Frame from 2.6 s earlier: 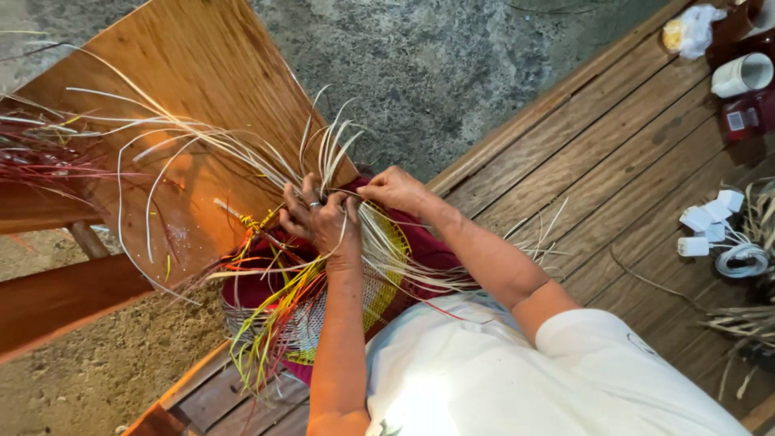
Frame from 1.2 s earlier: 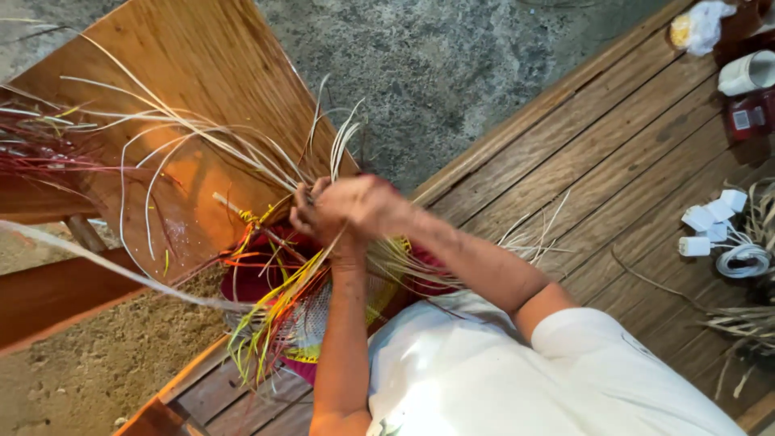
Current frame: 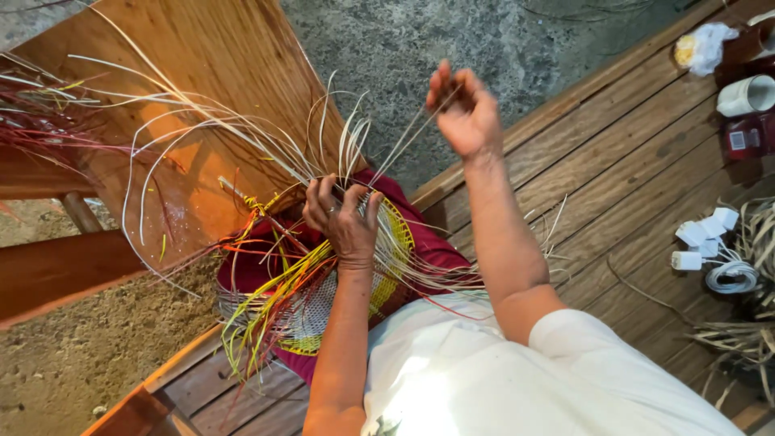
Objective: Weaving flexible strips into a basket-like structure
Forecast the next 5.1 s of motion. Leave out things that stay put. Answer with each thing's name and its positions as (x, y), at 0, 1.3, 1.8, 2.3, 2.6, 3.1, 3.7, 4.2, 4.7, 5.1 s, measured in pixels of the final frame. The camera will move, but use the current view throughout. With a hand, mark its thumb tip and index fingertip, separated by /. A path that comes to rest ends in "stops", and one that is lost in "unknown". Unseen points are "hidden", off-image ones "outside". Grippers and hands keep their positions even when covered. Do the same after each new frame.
left hand: (384, 191)/(366, 196) (372, 191)/(344, 186) (373, 194)/(361, 199) (356, 194)/(349, 198) (351, 197)/(336, 196) (375, 204)/(353, 190) (369, 209)/(370, 207) (348, 204)/(354, 204) (339, 237)/(334, 236) (342, 239)/(340, 233)
right hand: (466, 79)/(461, 78) (378, 167)/(372, 172) (439, 86)/(434, 84) (351, 186)/(346, 190) (358, 188)/(366, 197) (367, 177)/(365, 179) (443, 101)/(437, 103) (355, 214)/(342, 199) (384, 201)/(377, 196) (375, 186)/(372, 185)

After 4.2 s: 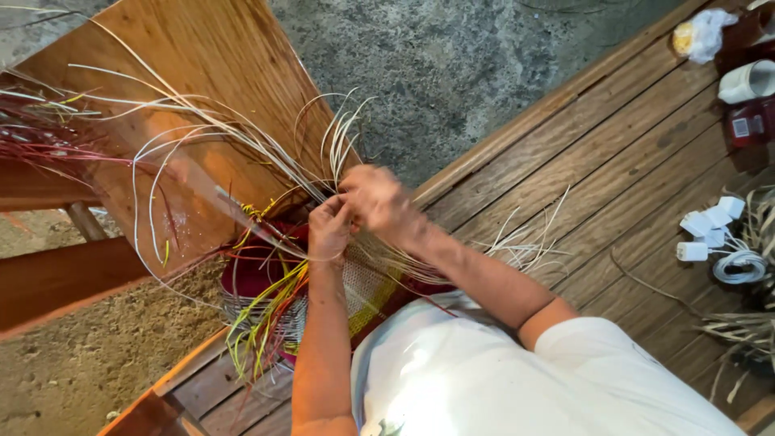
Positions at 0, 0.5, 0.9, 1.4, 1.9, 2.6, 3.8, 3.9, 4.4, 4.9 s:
left hand: (344, 202)/(350, 201) (335, 234)/(330, 234) (339, 237)/(336, 231) (341, 238)/(339, 230) (337, 235)/(341, 227) (328, 249)/(327, 243) (278, 329)/(276, 330) (281, 331)/(281, 332) (276, 324)/(274, 323) (275, 325)/(278, 320)
right hand: (346, 211)/(334, 197) (379, 198)/(373, 193) (370, 183)/(367, 182) (378, 191)/(373, 188) (368, 189)/(369, 189) (366, 189)/(368, 191) (375, 182)/(378, 181) stops

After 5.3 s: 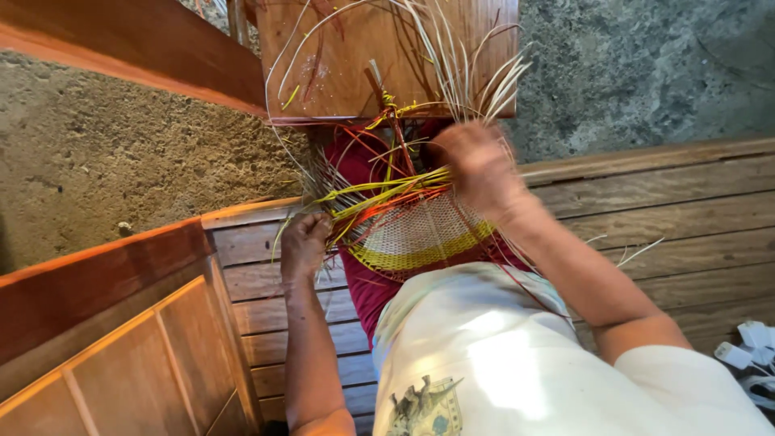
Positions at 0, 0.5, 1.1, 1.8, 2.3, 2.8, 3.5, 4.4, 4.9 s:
left hand: (330, 227)/(332, 223) (329, 226)/(332, 220) (326, 225)/(329, 220) (320, 231)/(322, 225) (320, 234)/(321, 228) (319, 235)/(318, 227) (321, 247)/(314, 234) (323, 248)/(319, 235) (329, 248)/(323, 241)
right hand: (457, 155)/(446, 140) (354, 232)/(346, 231) (352, 237)/(346, 225) (357, 237)/(347, 225) (357, 238)/(351, 231) (349, 250)/(356, 245) (348, 244)/(345, 236) (347, 247)/(347, 243) (344, 253)/(349, 249)

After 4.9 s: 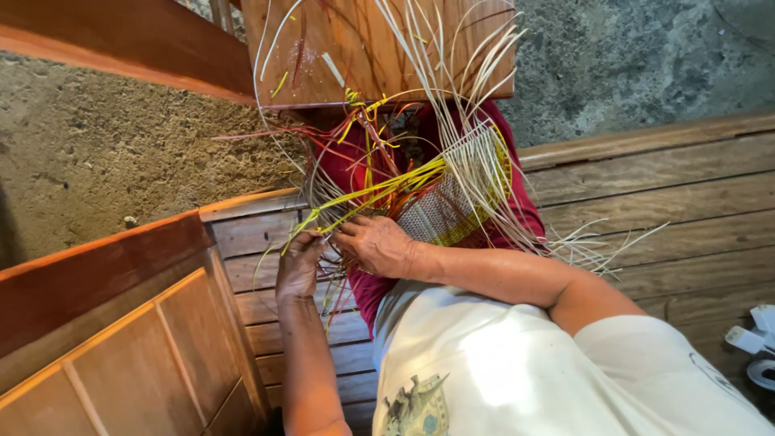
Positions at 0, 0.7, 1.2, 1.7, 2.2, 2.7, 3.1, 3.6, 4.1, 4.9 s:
left hand: (328, 242)/(322, 235) (339, 238)/(336, 227) (343, 240)/(343, 234) (330, 236)/(320, 233) (322, 236)/(317, 235) (326, 234)/(321, 234) (337, 254)/(324, 242) (327, 234)/(322, 235) (323, 232)/(314, 226) (327, 230)/(329, 232)
right hand: (341, 247)/(345, 243) (341, 246)/(337, 236) (338, 244)/(336, 239) (340, 240)/(339, 237) (347, 255)/(348, 256) (354, 265)/(356, 268) (330, 277)/(323, 273) (312, 233)/(309, 229) (315, 236)/(313, 231) (333, 232)/(342, 225)

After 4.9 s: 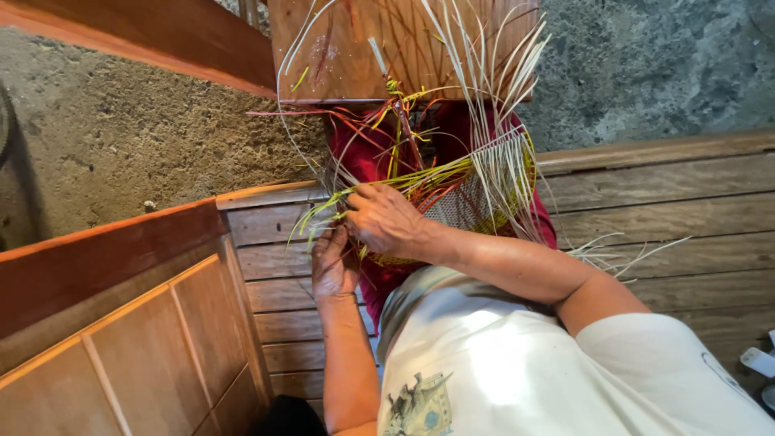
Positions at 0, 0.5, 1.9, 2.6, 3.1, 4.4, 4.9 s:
right hand: (348, 226)/(357, 220) (341, 229)/(358, 222) (358, 215)/(361, 214) (352, 217)/(360, 214) (343, 225)/(354, 220) (337, 225)/(343, 220) (345, 231)/(342, 226)

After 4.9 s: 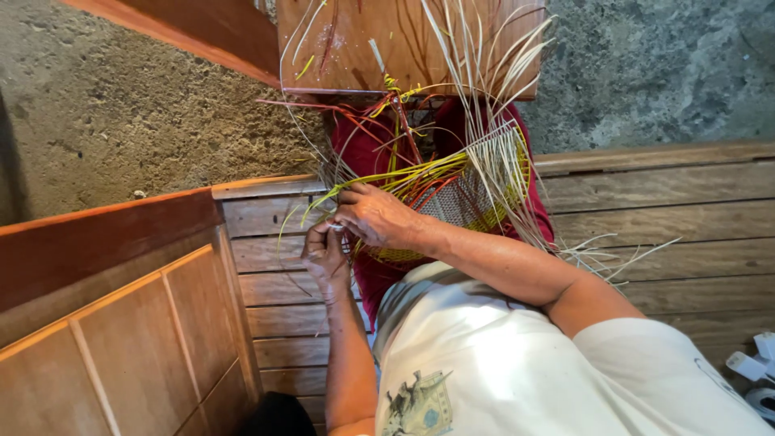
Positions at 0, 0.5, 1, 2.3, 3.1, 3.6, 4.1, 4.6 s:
left hand: (333, 225)/(332, 220) (327, 229)/(337, 230) (309, 238)/(313, 240) unknown
right hand: (343, 225)/(339, 220) (336, 218)/(333, 196) (346, 210)/(336, 202) (514, 121)/(505, 116) (342, 178)/(344, 177) (349, 184)/(348, 183) (354, 183)/(350, 184) (348, 184)/(347, 181)

